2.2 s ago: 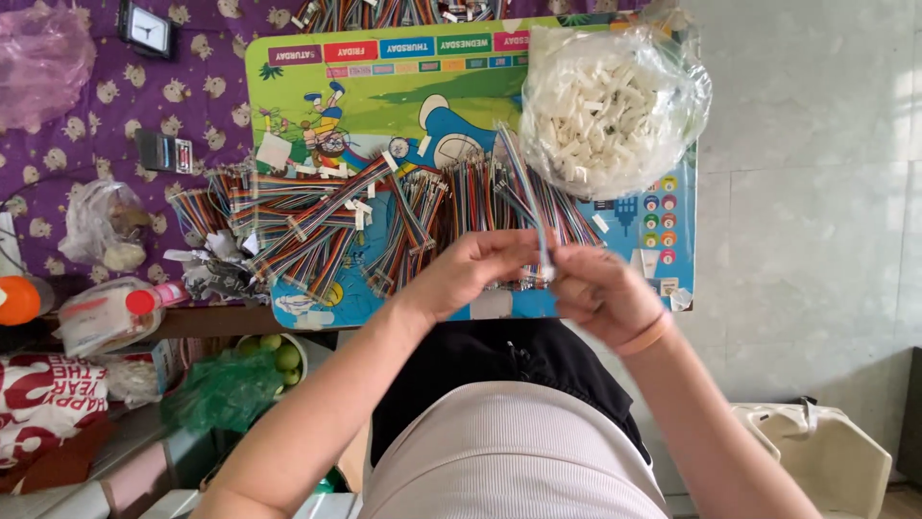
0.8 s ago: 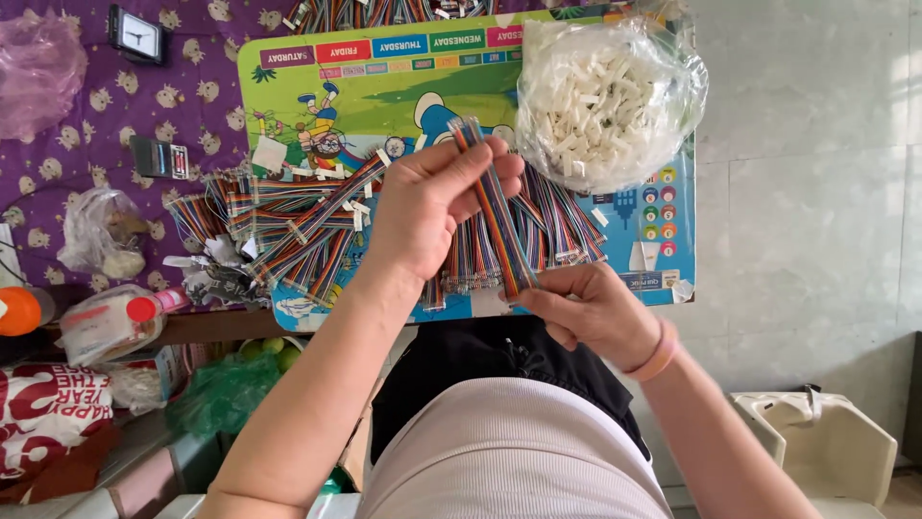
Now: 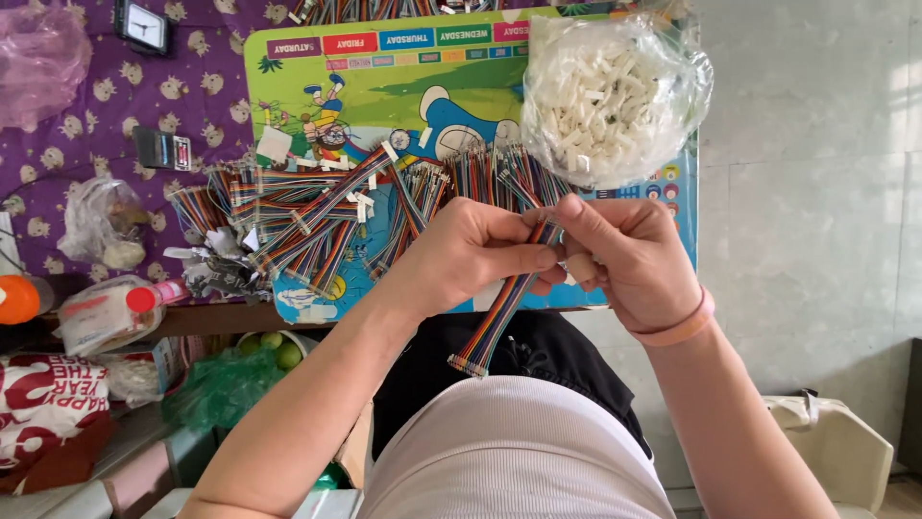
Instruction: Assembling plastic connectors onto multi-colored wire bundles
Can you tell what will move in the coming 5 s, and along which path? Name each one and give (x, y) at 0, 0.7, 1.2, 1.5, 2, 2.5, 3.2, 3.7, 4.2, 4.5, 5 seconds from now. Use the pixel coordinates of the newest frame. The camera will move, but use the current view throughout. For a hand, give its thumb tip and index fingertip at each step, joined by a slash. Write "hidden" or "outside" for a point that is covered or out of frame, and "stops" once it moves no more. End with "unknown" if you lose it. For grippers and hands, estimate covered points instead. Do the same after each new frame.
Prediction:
multi-colored ribbon wire bundle: (506, 298) (499, 296) (491, 293) (472, 281) (482, 301) (463, 314) (445, 301) (442, 297) (440, 299) (441, 302) (447, 304)
small white plastic connector: hidden hidden hidden (561, 234) (561, 265) (552, 274) (545, 274) (539, 266) (537, 271) stops
handful of white plastic connectors: hidden hidden hidden (577, 265) (588, 291) hidden hidden (597, 302) (598, 308) (591, 297) (581, 281)
left hand: (553, 262)/(550, 266) (544, 257)/(545, 260) (555, 245)/(554, 252) (529, 237)/(535, 246) (544, 279)/(543, 294) (533, 309)/(531, 318) (527, 302)/(524, 309) (520, 298)/(520, 306) (518, 298)/(521, 308) (515, 295)/(518, 308) (519, 302)/(516, 316)
right hand: (558, 204)/(542, 235) (562, 205)/(551, 249) (548, 197)/(527, 220) (575, 232)/(537, 210) (558, 266)/(537, 250) (561, 285)/(553, 273) (554, 289)/(540, 270) (552, 283)/(541, 265) (547, 289)/(537, 271) (543, 285)/(538, 273) (535, 295)/(535, 284)

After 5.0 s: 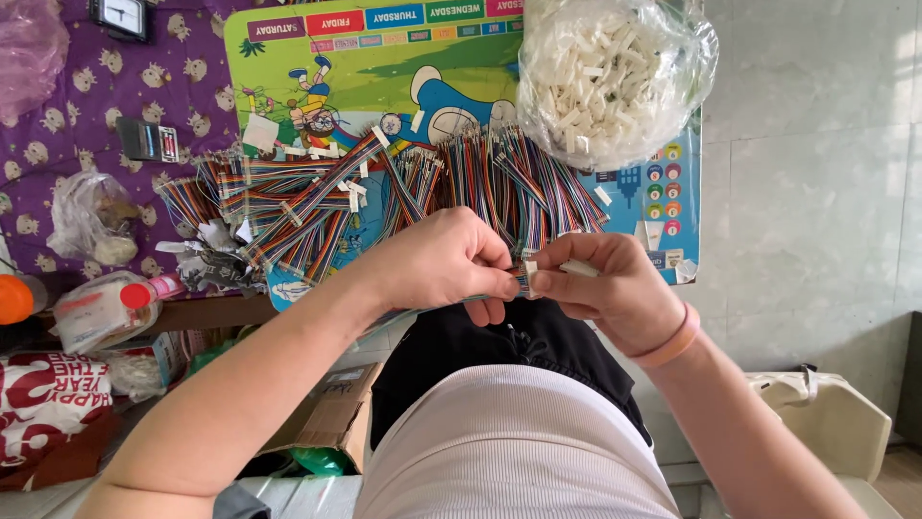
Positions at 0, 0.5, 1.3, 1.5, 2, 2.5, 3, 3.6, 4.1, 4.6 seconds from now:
multi-colored ribbon wire bundle: (439, 300) (439, 309) (501, 256) (494, 254) (489, 254) (397, 175) (336, 171) stops
multi-colored ribbon wire bundle: hidden hidden hidden hidden hidden hidden (561, 206) (550, 167) (544, 147) (507, 243)
small white plastic connector: (529, 264) (531, 262) (531, 248) (530, 250) (525, 248) (449, 175) (390, 132) stops
left hand: (515, 292)/(513, 307) (510, 284)/(518, 305) (511, 255)/(484, 279) (510, 262)/(495, 284) (510, 262)/(498, 284) (436, 195)/(435, 210) (495, 211)/(500, 200) (567, 214)/(555, 237) (566, 219)/(570, 239) (545, 176)/(556, 183)
right hand: (532, 283)/(533, 272) (536, 275)/(539, 265) (521, 258)/(523, 253) (525, 259)/(526, 256) (522, 261)/(524, 254) (584, 202)/(583, 209) (582, 250)/(598, 248) (569, 252)/(579, 276) (540, 250)/(555, 277) (584, 197)/(580, 240)

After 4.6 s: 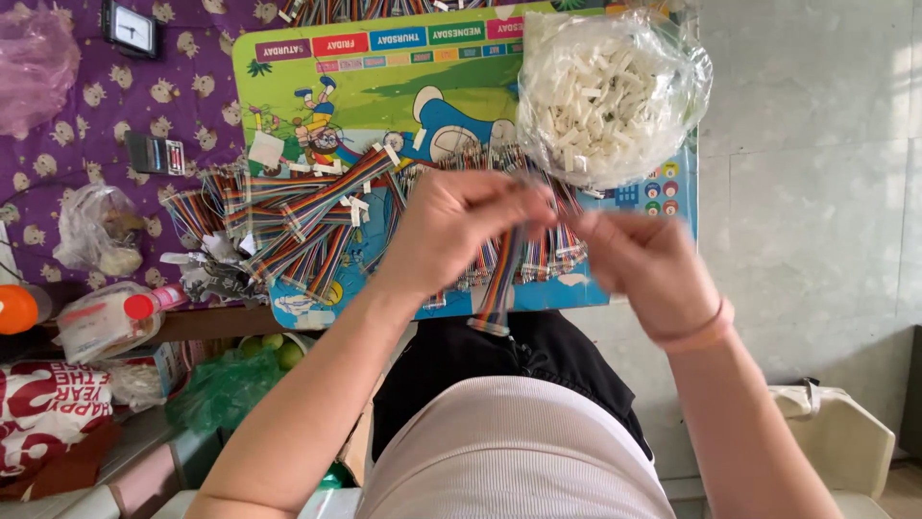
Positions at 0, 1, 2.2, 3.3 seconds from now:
multi-colored ribbon wire bundle: (506, 262) (499, 299) (468, 283) (441, 308)
small white plastic connector: hidden hidden (560, 236) (538, 275)
handful of white plastic connectors: hidden hidden (577, 270) (597, 305)
left hand: (542, 199)/(553, 206) (550, 255)/(543, 265) (529, 239)/(535, 256) (525, 304)/(514, 313)
right hand: (581, 218)/(578, 259) (556, 216)/(544, 218) (564, 236)/(530, 207) (548, 288)/(539, 271)

